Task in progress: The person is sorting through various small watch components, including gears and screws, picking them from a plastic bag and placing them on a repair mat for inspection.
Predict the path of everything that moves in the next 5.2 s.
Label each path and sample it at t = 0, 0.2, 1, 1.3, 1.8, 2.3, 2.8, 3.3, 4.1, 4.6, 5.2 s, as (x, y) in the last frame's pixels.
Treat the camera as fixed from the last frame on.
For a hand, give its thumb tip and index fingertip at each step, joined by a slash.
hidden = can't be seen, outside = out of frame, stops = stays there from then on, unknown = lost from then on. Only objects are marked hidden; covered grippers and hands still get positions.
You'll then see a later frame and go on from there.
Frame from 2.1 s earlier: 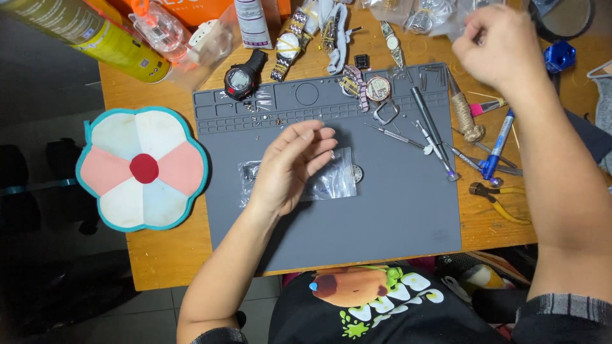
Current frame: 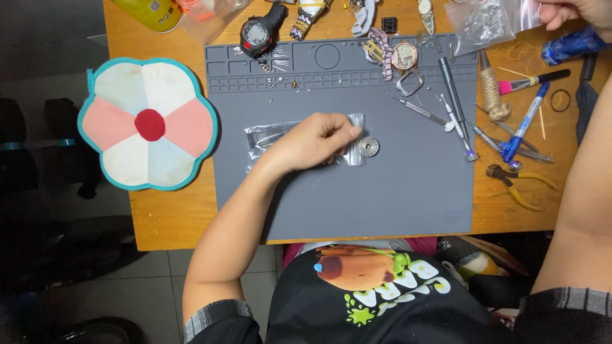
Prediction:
clear zip bag of small metal parts: (492, 24) (473, 62) (367, 123) (363, 104) (391, 79) (385, 90) (378, 106) (380, 115) (378, 76) (385, 78) (380, 93)
small silver watch link: hidden hidden hidden hidden hidden hidden hidden hidden (409, 142) (395, 147) (395, 147)
left hand: (355, 132)/(349, 148) (371, 137)/(370, 149) (364, 148)/(352, 176) (407, 215)/(416, 213) (315, 105)/(332, 64) (365, 123)/(354, 90) (366, 127)/(356, 105) (364, 129)/(363, 126) (337, 96)/(347, 74) (340, 102)/(351, 79) (358, 122)/(354, 88)
right hand: outside/(533, 1) (488, 71)/(491, 84) (389, 127)/(405, 142) (390, 130)/(385, 119) (398, 110)/(400, 84) (389, 113)/(377, 105) (374, 134)/(378, 111) (374, 131)/(374, 125) (414, 143)/(410, 136) (451, 104)/(445, 99) (390, 120)/(383, 107)

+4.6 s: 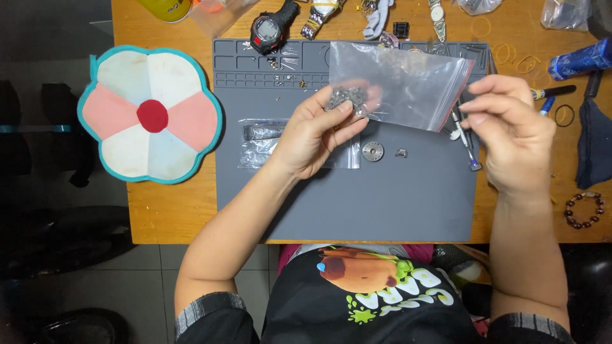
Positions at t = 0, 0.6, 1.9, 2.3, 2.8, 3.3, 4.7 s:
clear zip bag of small metal parts: (398, 86) (391, 100) (387, 86) (394, 99) (397, 98) (396, 98) (400, 95)
left hand: (351, 107)/(363, 84) (367, 128)/(365, 93) (346, 97)/(351, 86) (355, 117)/(367, 92) (346, 106)/(350, 73) (368, 125)/(358, 94) (354, 109)/(361, 99)
right hand: (461, 116)/(456, 110) (398, 128)/(392, 114) (463, 105)/(452, 97) (409, 122)/(401, 107) (397, 123)/(391, 111) (401, 119)/(390, 113) (426, 113)/(432, 101)

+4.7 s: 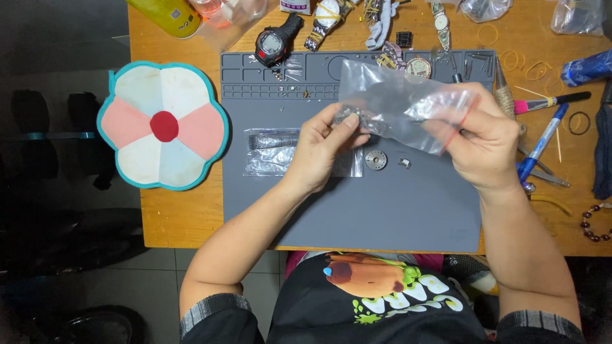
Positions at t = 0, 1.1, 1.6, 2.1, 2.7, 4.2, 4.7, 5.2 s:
clear zip bag of small metal parts: (402, 105) (381, 83) (497, 54) (493, 54) stops
small silver watch link: (404, 163) (404, 163) (404, 163) (404, 163) (404, 163) (367, 121) stops
larger silver watch clasp link: (417, 119) (400, 141) (400, 141) (400, 141) (400, 141) (400, 141) (400, 141) (395, 142)
left hand: (355, 120)/(362, 109) (340, 106)/(345, 91) (370, 130)/(375, 111) (373, 179)/(376, 145) (380, 161)/(383, 137) (359, 122)/(367, 123) (352, 120)/(357, 122) (359, 124)/(369, 117)
right hand: (428, 123)/(433, 111) (424, 121)/(434, 124) (546, 21)/(533, 54) (438, 98)/(433, 100) (411, 150)/(414, 141) (412, 148)/(413, 145) (431, 136)/(425, 131) (402, 145)/(401, 139)

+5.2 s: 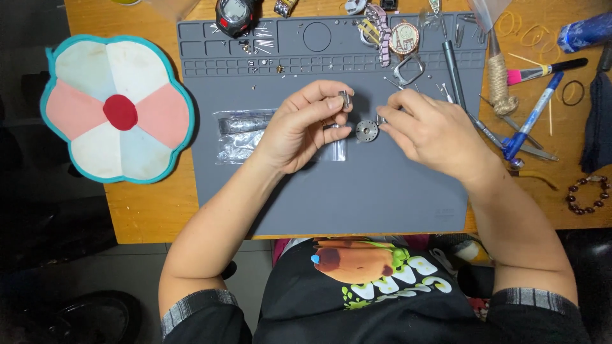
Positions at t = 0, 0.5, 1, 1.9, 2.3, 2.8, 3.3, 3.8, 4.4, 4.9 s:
small silver watch link: (345, 98) (351, 102) (371, 123) (370, 116) (360, 114) (357, 111) (354, 106) (371, 125) (355, 106) (372, 128)
larger silver watch clasp link: (381, 118) (390, 116) (395, 122) (388, 125) (385, 124) (394, 113) (400, 107) (385, 120) (396, 113) (388, 121)
left hand: (339, 101)/(351, 91) (347, 107)/(357, 101) (363, 128)/(371, 118) (362, 124)/(370, 99) (362, 125)/(369, 97) (359, 124)/(367, 91) (354, 108)/(364, 96) (370, 131)/(375, 121) (357, 115)/(360, 106) (371, 137)/(374, 126)
right hand: (388, 122)/(387, 115) (397, 110)/(390, 116) (395, 132)/(392, 117) (398, 131)/(393, 125) (383, 129)/(379, 119) (398, 120)/(388, 97) (406, 118)/(391, 95) (392, 123)/(386, 111) (404, 116)/(399, 103) (394, 125)/(392, 122)

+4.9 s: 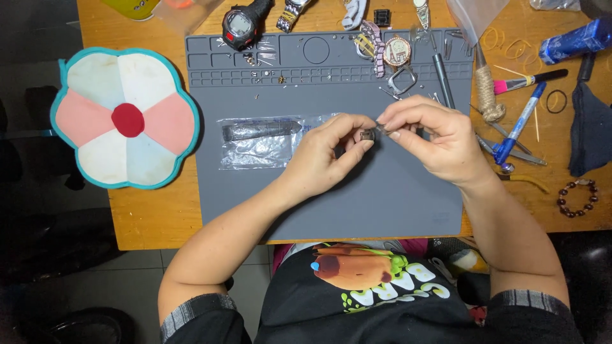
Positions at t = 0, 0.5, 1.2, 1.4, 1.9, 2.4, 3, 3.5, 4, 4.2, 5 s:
small silver watch link: (367, 136) (356, 126) (360, 131) (359, 132) (356, 134) (358, 134) (361, 141) (361, 141) (363, 142) (364, 142) (368, 144)
larger silver watch clasp link: (382, 128) (397, 127) hidden hidden hidden hidden hidden hidden hidden hidden (391, 134)
twine-wrapped awl: (485, 89) (485, 89) (485, 89) (485, 89) (485, 89) (485, 89) (485, 89) (485, 89) (485, 89) (485, 89) (511, 89)
left hand: (366, 142)/(369, 132) (359, 129)/(360, 128) (362, 135)/(362, 131) (360, 137)/(361, 131) (360, 139)/(359, 136) (359, 135)/(361, 133) (360, 144)/(359, 142) (360, 144)/(357, 144) (370, 136)/(366, 139) (375, 138)/(372, 141) (365, 144)/(364, 145)
right hand: (388, 131)/(386, 127) (394, 129)/(387, 128) (381, 126)/(379, 124) (375, 124)/(374, 124) (370, 128)/(369, 130) (384, 121)/(378, 124) (379, 135)/(373, 130) (369, 133)/(365, 129) (370, 130)/(366, 118) (386, 126)/(389, 111) (523, 61)/(526, 65)

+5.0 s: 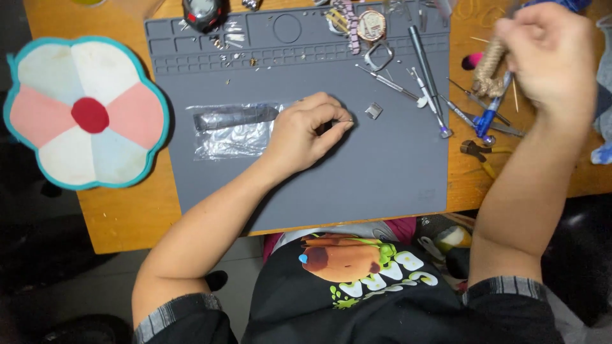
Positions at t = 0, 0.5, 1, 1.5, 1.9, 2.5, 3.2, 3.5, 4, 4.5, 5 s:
small silver watch link: (351, 122) (345, 122) (342, 119) (342, 120) (340, 119) (338, 119) (339, 119) (335, 120) stops
twine-wrapped awl: (492, 57) (395, 76) (383, 106) (383, 106) (371, 109) (371, 110) (375, 108) (366, 111) stops
left hand: (348, 123)/(347, 124) (341, 122)/(342, 123) (337, 120)/(339, 120) (337, 119)/(337, 122) (336, 119)/(336, 123) (335, 119)/(335, 123) (334, 122)/(333, 124) stops
right hand: (503, 27)/(506, 31) (385, 83)/(391, 64) (369, 117)/(381, 93) (360, 115)/(379, 96) (354, 117)/(372, 101) (354, 119)/(370, 104) (354, 119)/(369, 103) (352, 119)/(366, 104) (352, 120)/(365, 105) (349, 120)/(362, 105) (346, 119)/(360, 106)

